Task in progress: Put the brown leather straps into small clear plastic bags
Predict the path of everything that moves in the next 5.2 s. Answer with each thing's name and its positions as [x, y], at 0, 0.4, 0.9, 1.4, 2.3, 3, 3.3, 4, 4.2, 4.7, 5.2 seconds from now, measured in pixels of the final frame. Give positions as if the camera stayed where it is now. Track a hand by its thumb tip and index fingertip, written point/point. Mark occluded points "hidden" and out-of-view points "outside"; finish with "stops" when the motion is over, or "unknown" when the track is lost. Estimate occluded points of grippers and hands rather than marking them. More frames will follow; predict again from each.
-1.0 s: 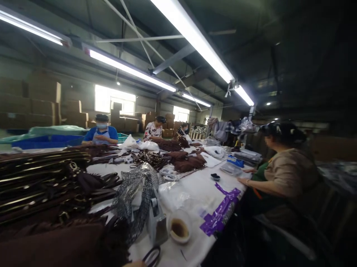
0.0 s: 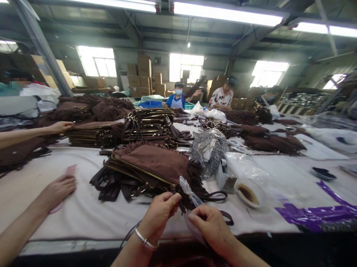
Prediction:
short brown leather pull strap: [182, 205] [181, 206] [179, 203] [173, 204] [173, 205] [171, 198] [170, 195] [168, 204] [169, 198] stops
small clear plastic bag: [194, 227] [192, 227] [182, 219] [176, 215] [173, 202] [171, 196] [170, 194] [168, 204] [170, 197] [169, 197] [167, 199]
left hand: [181, 195]/[176, 204] [182, 195]/[175, 206] [183, 197]/[176, 209] [173, 201]/[174, 208] [173, 193]/[173, 205] unknown
right hand: [192, 215]/[190, 222] [191, 217]/[189, 223] [184, 207]/[183, 216] [177, 197]/[177, 204] [168, 195]/[173, 204] unknown

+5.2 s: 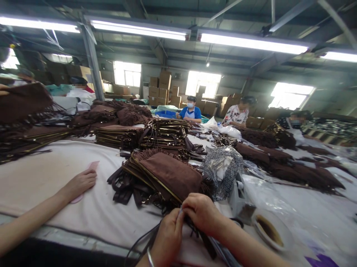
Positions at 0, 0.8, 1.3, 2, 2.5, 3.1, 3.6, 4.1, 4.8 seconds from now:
short brown leather pull strap: [181, 214] hidden hidden [182, 213] [182, 212] [183, 211] [182, 218] [178, 218] [182, 221]
small clear plastic bag: [181, 214] hidden hidden [182, 213] [182, 212] [183, 211] [182, 218] [178, 218] [182, 221]
left hand: [184, 212]/[188, 222] [183, 213]/[186, 222] [181, 211]/[179, 220] [187, 212]/[183, 222] unknown
right hand: [186, 208]/[183, 211] [185, 215]/[185, 216] [186, 216]/[185, 218] [253, 196]/[251, 199] [254, 200]/[255, 205] [253, 214]/[254, 221] [187, 217]/[188, 229] [183, 212]/[184, 222] [188, 222]/[184, 224]

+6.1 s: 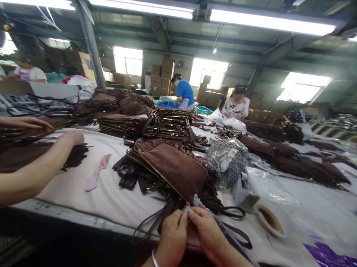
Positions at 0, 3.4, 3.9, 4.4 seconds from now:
brown leather wrist strap with gold clasp: hidden hidden [209, 213] [175, 210]
left hand: [187, 212]/[189, 224] [181, 171]/[176, 175] [192, 186]/[186, 189] [169, 185]/[168, 182]

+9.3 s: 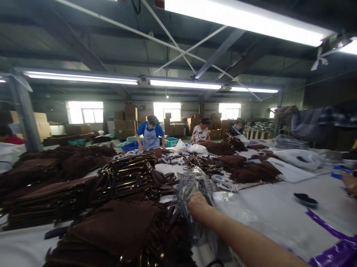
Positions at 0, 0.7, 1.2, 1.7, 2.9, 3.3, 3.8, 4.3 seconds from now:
right hand: [190, 213]/[191, 210] [188, 204]/[190, 204] outside outside outside outside outside outside

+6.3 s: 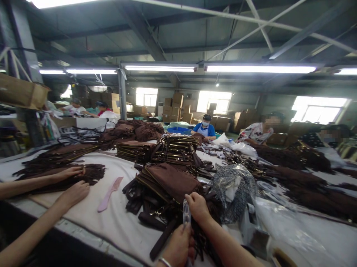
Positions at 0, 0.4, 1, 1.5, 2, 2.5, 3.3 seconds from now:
brown leather wrist strap with gold clasp: [187, 226] [187, 244] [188, 263] [186, 249] [186, 249] [187, 249] [190, 234]
small clear plastic bag: [187, 219] [188, 230] [188, 258] [187, 240] [187, 236] [187, 249] [190, 234]
left hand: [190, 218]/[192, 232] [194, 223]/[194, 231] [191, 217]/[193, 228] [191, 220]/[192, 234] [189, 221]/[190, 237] outside [197, 232]/[195, 245]
right hand: [187, 194]/[189, 202] [186, 209]/[191, 221] [185, 214]/[191, 222] [185, 201]/[187, 212] [185, 206]/[185, 215] [185, 194]/[189, 202] [185, 196]/[188, 207]

